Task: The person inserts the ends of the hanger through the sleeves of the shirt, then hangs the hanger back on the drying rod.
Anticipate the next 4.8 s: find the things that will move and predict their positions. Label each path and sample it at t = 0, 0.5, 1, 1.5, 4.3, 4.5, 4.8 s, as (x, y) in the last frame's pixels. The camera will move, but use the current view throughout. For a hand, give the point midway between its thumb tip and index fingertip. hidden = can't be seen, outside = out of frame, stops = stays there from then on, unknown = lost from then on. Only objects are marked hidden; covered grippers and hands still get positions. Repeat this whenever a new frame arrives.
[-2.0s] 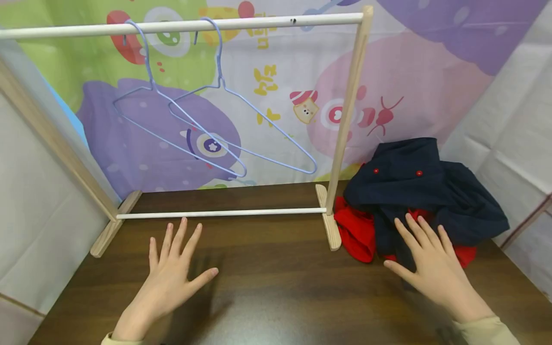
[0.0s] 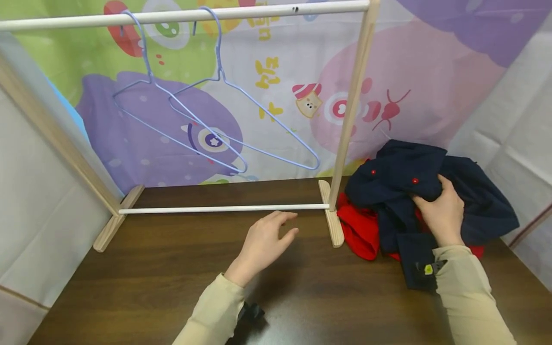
navy shirt with red buttons: (424, 192) (423, 197) (424, 213) (421, 223) (382, 244) stops
left hand: (295, 220) (320, 211) (327, 201) (332, 204) (317, 248) (315, 250) (305, 248)
right hand: (417, 181) (409, 178) (390, 182) (355, 202) (399, 204) (402, 200) (415, 188)

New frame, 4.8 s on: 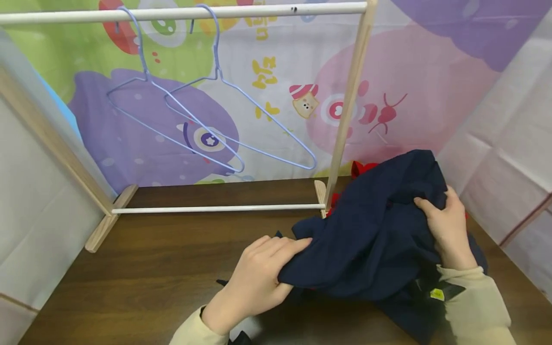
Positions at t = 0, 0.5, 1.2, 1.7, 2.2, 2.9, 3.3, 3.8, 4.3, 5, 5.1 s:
navy shirt with red buttons: (375, 244) (360, 255) (343, 268) (336, 272) (329, 271) (323, 271) (319, 272) (311, 276) (305, 280) (294, 280) (294, 282)
left hand: (301, 249) (281, 251) (275, 262) (282, 270) (286, 222) (286, 238) (287, 237) (279, 231) (257, 224) (228, 209) (230, 211)
right hand: (410, 189) (393, 191) (355, 214) (332, 234) (310, 260) (302, 281) (307, 282) (319, 286) (325, 262) (311, 256) (307, 250)

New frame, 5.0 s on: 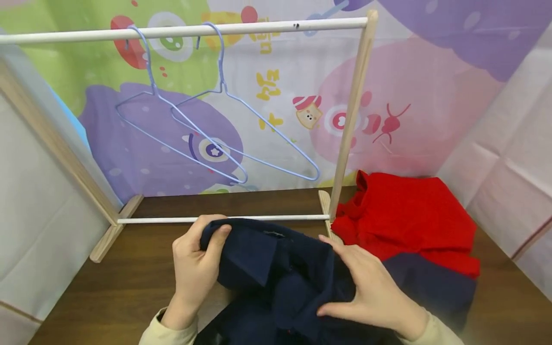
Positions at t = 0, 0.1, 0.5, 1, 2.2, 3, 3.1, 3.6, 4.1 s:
left hand: (231, 219) (233, 221) (243, 226) (260, 222) (254, 219) (257, 223) (257, 224) (256, 223) (254, 220)
right hand: (314, 268) (311, 261) (324, 233) (331, 219) (327, 219) (328, 216) (328, 217) (328, 218) (330, 213)

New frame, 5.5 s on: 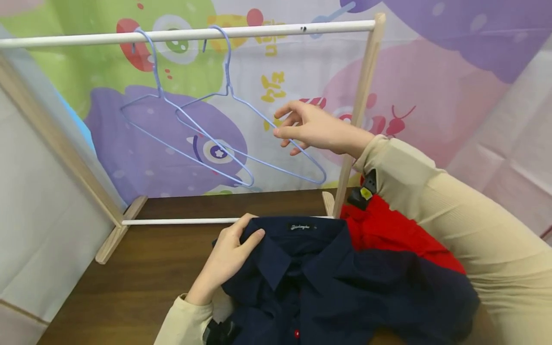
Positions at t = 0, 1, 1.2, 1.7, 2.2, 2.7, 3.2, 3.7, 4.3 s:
light blue wire hanger: (242, 133) (246, 131) (247, 128) (255, 119) (286, 110) (293, 117) (313, 140) (340, 156) (364, 147)
right hand: (270, 128) (258, 118) (257, 114) (278, 118) (311, 111) (307, 112) (325, 124) (348, 143) (373, 134)

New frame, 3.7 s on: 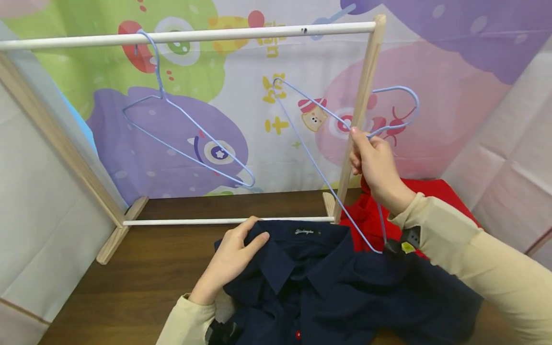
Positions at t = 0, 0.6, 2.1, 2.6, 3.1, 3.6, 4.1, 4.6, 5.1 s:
navy shirt with red buttons: (310, 299) (309, 296) (310, 295) (311, 294) (312, 293) (310, 292) (313, 289) (316, 286) (317, 283)
light blue wire hanger: (341, 156) (365, 147) (363, 144) (313, 169) (313, 165) (298, 199) (312, 213) (325, 216) (333, 220)
left hand: (267, 225) (267, 226) (266, 219) (262, 215) (259, 212) (243, 205) (232, 204) (220, 205) (211, 205)
right hand: (349, 143) (374, 134) (408, 139) (346, 160) (346, 152) (318, 179) (321, 185) (335, 200) (344, 205)

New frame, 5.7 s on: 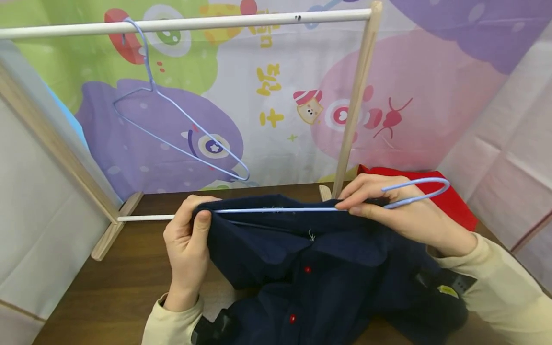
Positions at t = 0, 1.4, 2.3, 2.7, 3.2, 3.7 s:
navy shirt with red buttons: (310, 277) (316, 283) (310, 278) (310, 277) (315, 273) (327, 262)
light blue wire hanger: (328, 218) (312, 230) (295, 216) (299, 219) (312, 207) (347, 187)
left hand: (217, 202) (278, 212) (252, 203) (254, 206) (246, 197) (220, 205)
right hand: (339, 209) (311, 214) (350, 189) (343, 209) (358, 194) (391, 175)

